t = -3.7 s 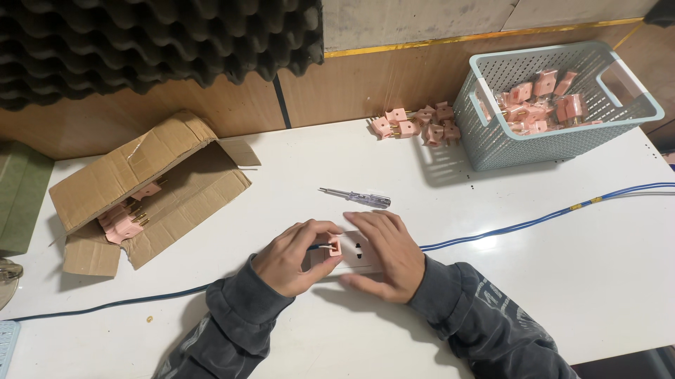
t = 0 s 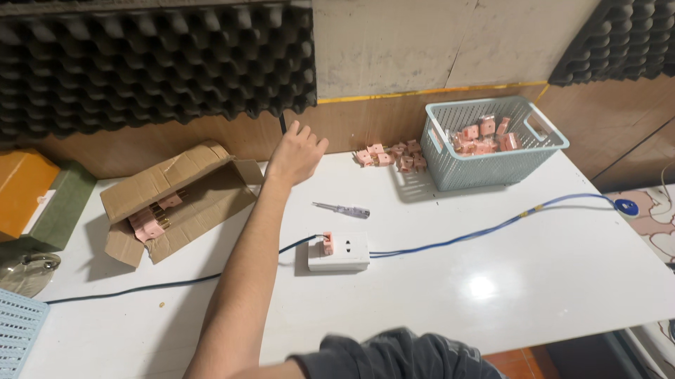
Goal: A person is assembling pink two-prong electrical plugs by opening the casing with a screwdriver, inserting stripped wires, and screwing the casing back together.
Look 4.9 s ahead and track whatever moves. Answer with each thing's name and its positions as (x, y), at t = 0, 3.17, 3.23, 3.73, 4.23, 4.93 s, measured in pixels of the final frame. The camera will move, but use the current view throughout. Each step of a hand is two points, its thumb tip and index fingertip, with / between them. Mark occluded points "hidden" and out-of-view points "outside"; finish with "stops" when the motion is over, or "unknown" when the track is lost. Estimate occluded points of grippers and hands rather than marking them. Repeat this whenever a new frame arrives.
left hand: (314, 153)/(313, 154) (332, 155)/(327, 155) (329, 155)/(323, 158) (302, 156)/(304, 154) (295, 130)/(294, 124) (319, 278)/(317, 226)

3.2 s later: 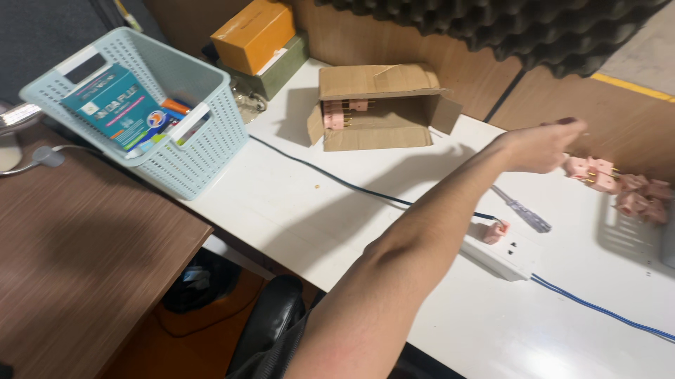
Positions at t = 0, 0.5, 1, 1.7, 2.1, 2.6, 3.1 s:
pink plug with dark blue cable: (496, 232) (496, 232) (496, 232) (496, 232) (502, 224) (524, 237) (520, 238)
white socket box with blue wires: (502, 251) (502, 251) (503, 246) (503, 240) (480, 237) (489, 238) (488, 236)
left hand: (547, 143)/(534, 144) (512, 129)/(514, 127) (534, 95)/(539, 88) (468, 261)/(490, 210) (474, 252)/(488, 212) (473, 249)/(482, 209) (473, 248)/(483, 206)

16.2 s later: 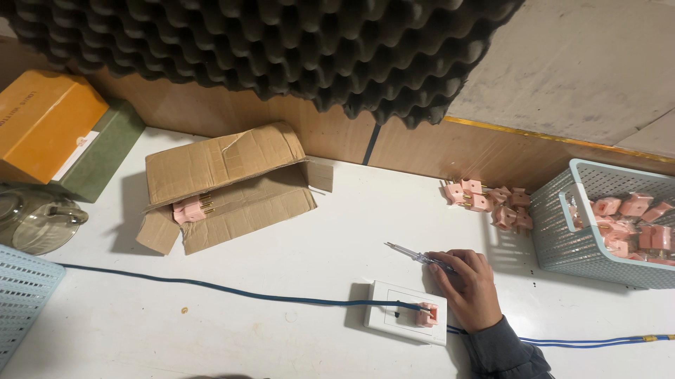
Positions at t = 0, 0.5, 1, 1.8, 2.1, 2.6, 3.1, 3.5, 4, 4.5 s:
pink plug with dark blue cable: (427, 315) (427, 315) (427, 315) (420, 322) (418, 320) (418, 335) (370, 268) (365, 262) (368, 271) (388, 287)
white socket box with blue wires: (407, 313) (407, 313) (407, 313) (394, 316) (394, 317) (391, 317) (395, 320) (489, 255) (491, 254) (500, 255)
right hand: (435, 269)/(429, 256) (434, 269)/(430, 254) (438, 268)/(435, 255) (427, 332)/(424, 305) (424, 328)/(422, 309) (424, 346)/(426, 319) (408, 352)/(404, 291) (484, 274)/(514, 245) (470, 270)/(496, 246) (411, 306)/(410, 286)

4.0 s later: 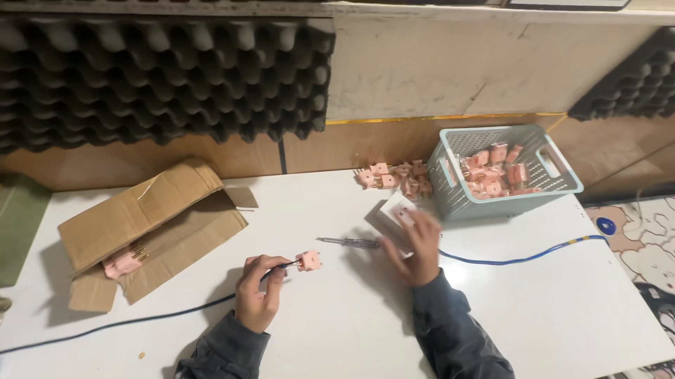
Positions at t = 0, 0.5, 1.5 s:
pink plug with dark blue cable: (309, 261) (329, 269) (337, 282)
clear-handled tester screwdriver: (351, 242) (351, 242) (364, 233)
left hand: (279, 268)/(289, 264) (296, 269)/(306, 264) (341, 286)/(339, 268)
right hand: (382, 236)/(393, 212) (342, 278)/(339, 263) (372, 244)/(377, 231)

